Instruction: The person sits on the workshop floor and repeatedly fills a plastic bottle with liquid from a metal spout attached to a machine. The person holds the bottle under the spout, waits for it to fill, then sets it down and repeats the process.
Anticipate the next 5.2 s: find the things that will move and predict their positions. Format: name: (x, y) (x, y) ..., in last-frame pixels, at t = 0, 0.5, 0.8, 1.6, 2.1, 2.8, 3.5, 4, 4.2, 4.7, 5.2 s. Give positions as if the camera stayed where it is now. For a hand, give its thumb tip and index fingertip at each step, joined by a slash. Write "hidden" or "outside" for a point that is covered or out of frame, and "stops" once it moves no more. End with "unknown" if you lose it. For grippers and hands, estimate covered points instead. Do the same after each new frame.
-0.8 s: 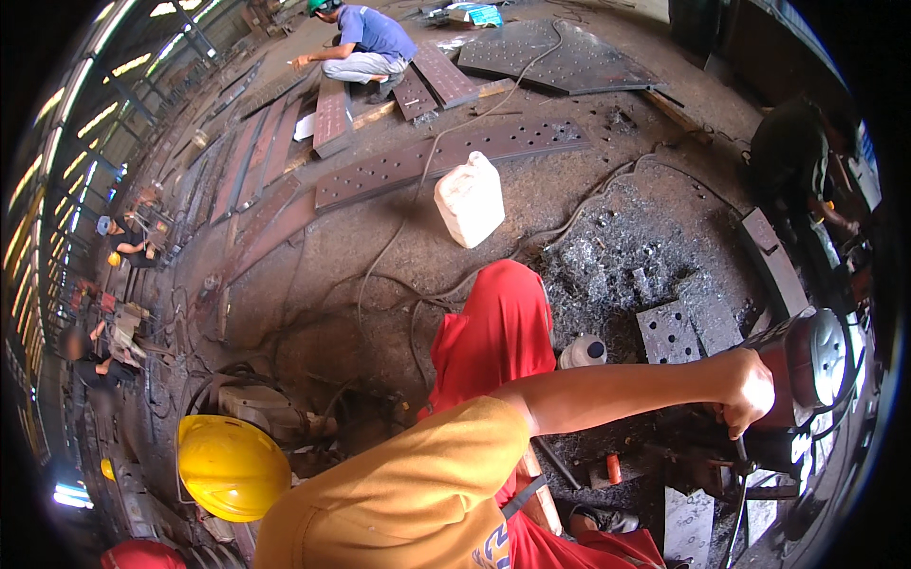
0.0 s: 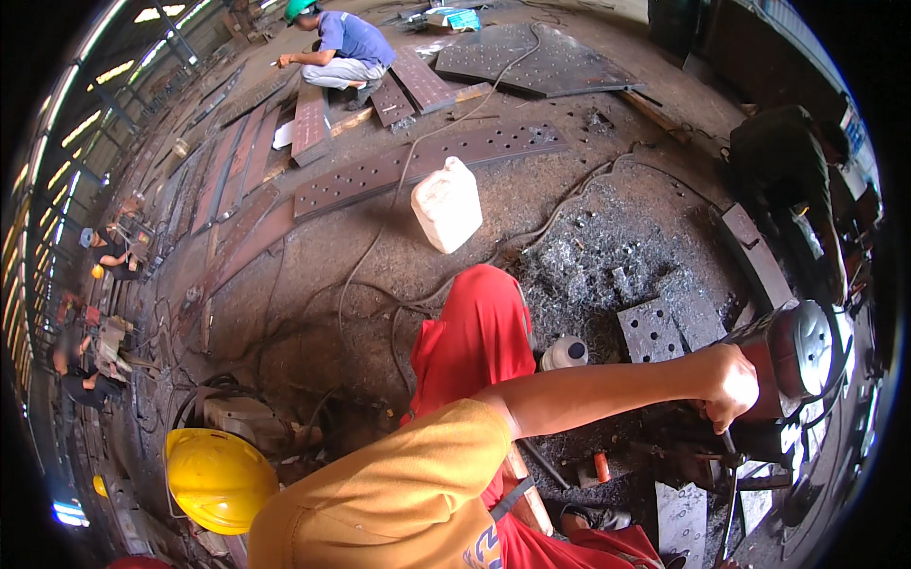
clear plastic bottle: (565, 354) (565, 354) (565, 354) (565, 354) (565, 354) (565, 354) (565, 354) (563, 360) (552, 353) (578, 405) (591, 426)
left hand: (710, 425)/(705, 415) (708, 427)/(702, 417) (709, 425)/(706, 415) (708, 427)/(705, 416) (708, 426)/(705, 409) (705, 423)/(708, 394) (712, 423)/(712, 394) (714, 424)/(713, 395) (714, 422)/(718, 395) (730, 439)/(717, 414) (723, 439)/(715, 408)
right hand: outside/(751, 566) outside/(750, 568) outside outside/(750, 567) outside/(752, 564) outside/(745, 563) outside (552, 390)/(571, 375) (540, 363)/(568, 360) (591, 400)/(578, 399) (612, 421)/(592, 418)

